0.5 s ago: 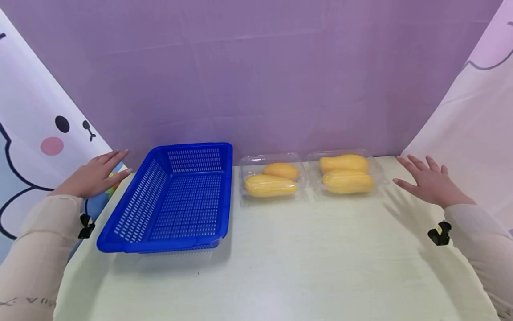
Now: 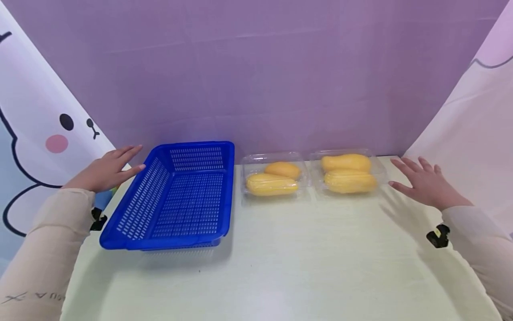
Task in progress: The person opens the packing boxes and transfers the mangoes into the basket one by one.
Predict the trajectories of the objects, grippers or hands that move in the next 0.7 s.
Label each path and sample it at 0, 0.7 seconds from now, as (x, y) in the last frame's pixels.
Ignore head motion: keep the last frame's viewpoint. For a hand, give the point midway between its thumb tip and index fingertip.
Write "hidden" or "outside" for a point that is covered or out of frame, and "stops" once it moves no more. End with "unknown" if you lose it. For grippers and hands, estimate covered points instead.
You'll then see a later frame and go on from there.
left hand: (140, 157) (157, 156)
right hand: (390, 172) (364, 176)

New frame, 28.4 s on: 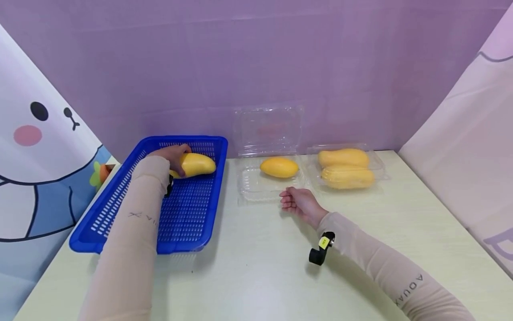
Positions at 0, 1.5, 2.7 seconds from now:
left hand: (186, 164) (187, 164) (213, 150)

